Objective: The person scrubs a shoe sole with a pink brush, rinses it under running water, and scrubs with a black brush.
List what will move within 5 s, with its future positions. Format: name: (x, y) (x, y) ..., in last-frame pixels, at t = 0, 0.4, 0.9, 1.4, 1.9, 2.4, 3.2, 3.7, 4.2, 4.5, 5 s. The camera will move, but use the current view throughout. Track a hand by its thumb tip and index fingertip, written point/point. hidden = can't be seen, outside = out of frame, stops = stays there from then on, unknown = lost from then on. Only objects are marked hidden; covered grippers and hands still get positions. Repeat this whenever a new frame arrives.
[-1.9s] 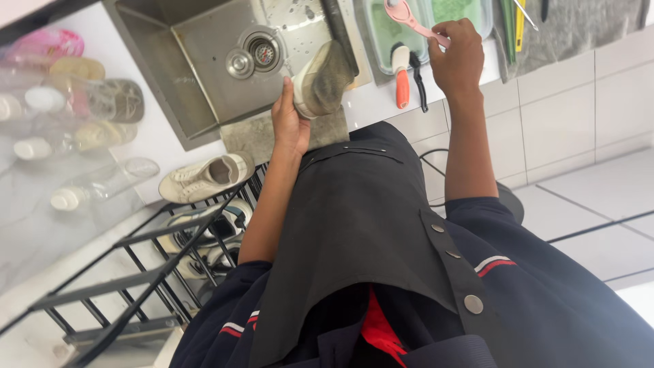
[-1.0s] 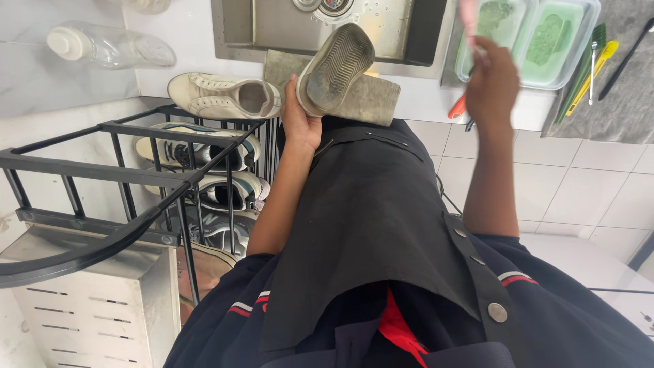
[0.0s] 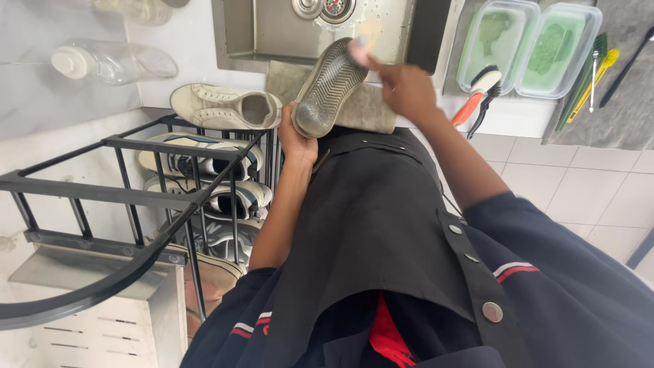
white sneaker with dirty gray sole: (330, 87) (334, 87) (336, 88) (344, 89) (350, 88) (344, 83) (331, 82) (335, 83) (333, 84) (333, 84) (337, 78)
pink scrub brush: (373, 63) (357, 83) (362, 75) (380, 69) (387, 60) (388, 52) (384, 73) (379, 82) (372, 81) (368, 83) (348, 108)
left hand: (294, 105)/(296, 105) (298, 104)/(299, 102) (301, 101)/(300, 107) (309, 106)/(307, 117) (316, 104)/(315, 120) (310, 99)/(313, 104) (298, 99)/(299, 100) stops
right hand: (383, 82)/(374, 74) (375, 98)/(351, 80) (380, 94)/(355, 69) (394, 82)/(367, 62) (392, 65)/(381, 43) (395, 65)/(387, 46) (394, 90)/(382, 76) (380, 93)/(363, 82) (379, 95)/(362, 76) (378, 105)/(368, 99) (362, 121)/(341, 106)

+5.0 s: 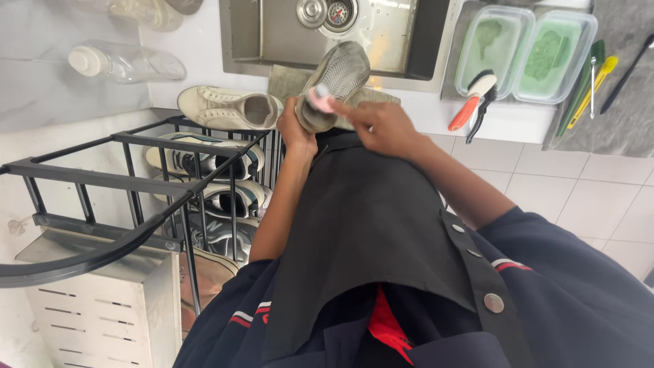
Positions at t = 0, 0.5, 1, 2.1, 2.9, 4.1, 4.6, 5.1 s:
pink scrub brush: (339, 108) (341, 112) (351, 109) (344, 113) (366, 93) (367, 73) (361, 75) (371, 85)
left hand: (298, 103)/(300, 103) (299, 101)/(301, 103) (300, 99)/(301, 101) (307, 90)/(308, 95) (305, 86)/(302, 98) (309, 87)/(297, 106) (309, 89)/(297, 108) (305, 84)/(300, 96)
right hand: (352, 121)/(332, 107) (358, 125)/(337, 112) (369, 127)/(360, 124) (362, 119)/(336, 113) (385, 105)/(362, 103) (351, 73)/(365, 89) (346, 77)/(361, 92) (360, 85)/(373, 101)

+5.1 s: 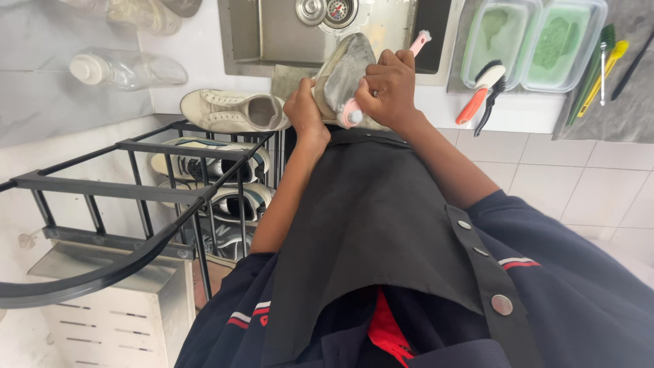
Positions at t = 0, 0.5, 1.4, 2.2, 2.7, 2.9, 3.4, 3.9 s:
white sneaker with dirty gray sole: (342, 77) (339, 76) (333, 90) stops
pink scrub brush: (380, 82) (378, 74) (382, 53) (372, 98) (386, 87) (402, 76) (396, 77) (377, 69)
left hand: (313, 83)/(308, 96) (310, 87)/(310, 93) (303, 106)/(305, 107) (302, 104)/(303, 105) (303, 102)/(302, 105) (303, 101)/(302, 104) (300, 103)/(296, 110) (300, 103)/(296, 107)
right hand: (369, 82)/(383, 98) (368, 67)/(379, 82) (364, 46)/(375, 69) (358, 84)/(371, 105) (378, 73)/(385, 88) (393, 64)/(402, 77) (398, 94)/(399, 64) (388, 87)/(376, 65)

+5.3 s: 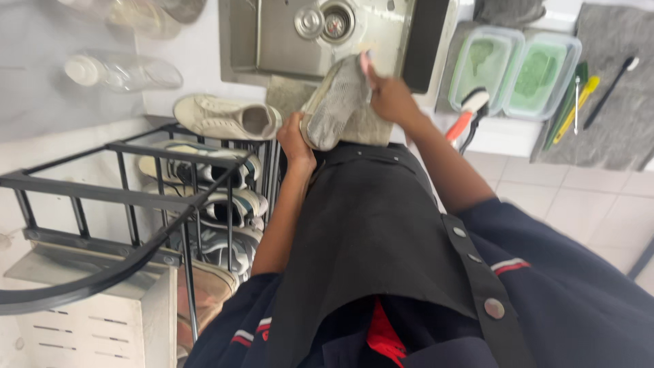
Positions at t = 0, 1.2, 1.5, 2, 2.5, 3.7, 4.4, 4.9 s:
pink scrub brush: (371, 78) (381, 82) (382, 84) (359, 101) (358, 90) (359, 97) (375, 75) (374, 97)
left hand: (301, 113)/(298, 125) (310, 116)/(308, 132) (310, 114)/(310, 129) (303, 112)/(306, 120) (304, 112)/(299, 125) stops
right hand: (379, 93)/(366, 62) (377, 94)/(377, 68) (377, 94)/(377, 70) (357, 109)/(351, 78) (362, 100)/(354, 69) (363, 110)/(351, 80) (382, 83)/(369, 57) (377, 106)/(367, 84)

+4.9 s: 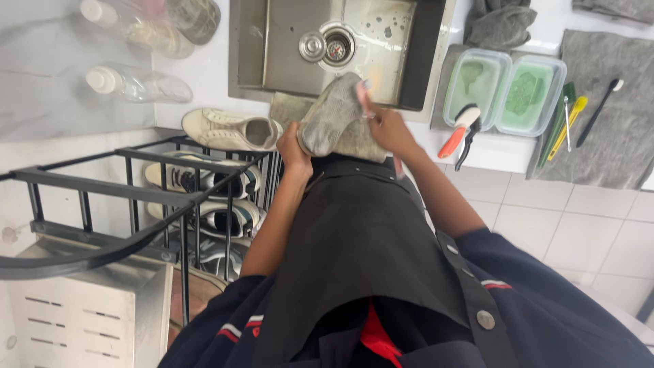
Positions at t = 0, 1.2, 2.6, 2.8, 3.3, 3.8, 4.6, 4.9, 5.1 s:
white sneaker with dirty gray sole: (331, 114) (331, 111) (341, 103) (338, 98) (340, 96) (343, 91) (338, 96) stops
pink scrub brush: (369, 110) (372, 106) (347, 119) (356, 136) (359, 109) (363, 129) (365, 116) (357, 130) (371, 117)
left hand: (302, 127)/(301, 133) (298, 123)/(294, 134) (312, 104)/(314, 114) (311, 96)/(313, 107) (315, 91)/(301, 105) (314, 82)/(305, 93) (312, 90)/(314, 95) (308, 92)/(311, 97) (303, 91)/(307, 95)
right hand: (371, 119)/(363, 99) (378, 113)/(363, 87) (357, 135)/(340, 112) (364, 151)/(345, 128) (366, 118)/(348, 85) (372, 144)/(354, 111) (371, 128)/(358, 103) (364, 140)/(347, 119) (375, 124)/(360, 98)

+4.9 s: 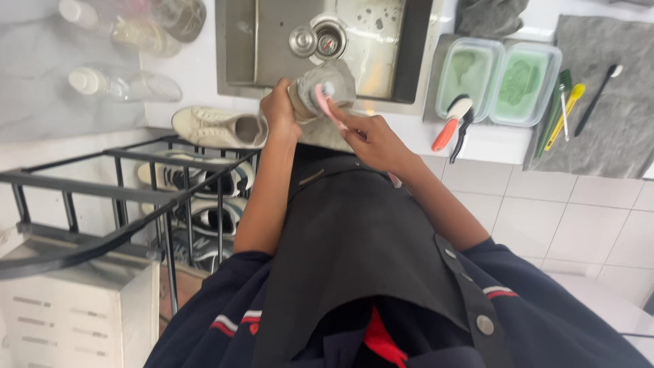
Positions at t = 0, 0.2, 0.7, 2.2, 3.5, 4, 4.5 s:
white sneaker with dirty gray sole: (321, 89) (317, 88) (317, 90) (302, 93) (307, 96) stops
pink scrub brush: (339, 121) (353, 108) (356, 103) outside outside outside outside
left hand: (291, 84)/(294, 89) (285, 83)/(290, 87) (285, 86)/(289, 88) (276, 90)/(272, 106) (279, 94)/(276, 105) stops
right hand: (346, 131)/(328, 110) (358, 114)/(341, 88) (361, 109)/(347, 84) outside outside/(355, 4) outside/(371, 6) outside/(369, 7)

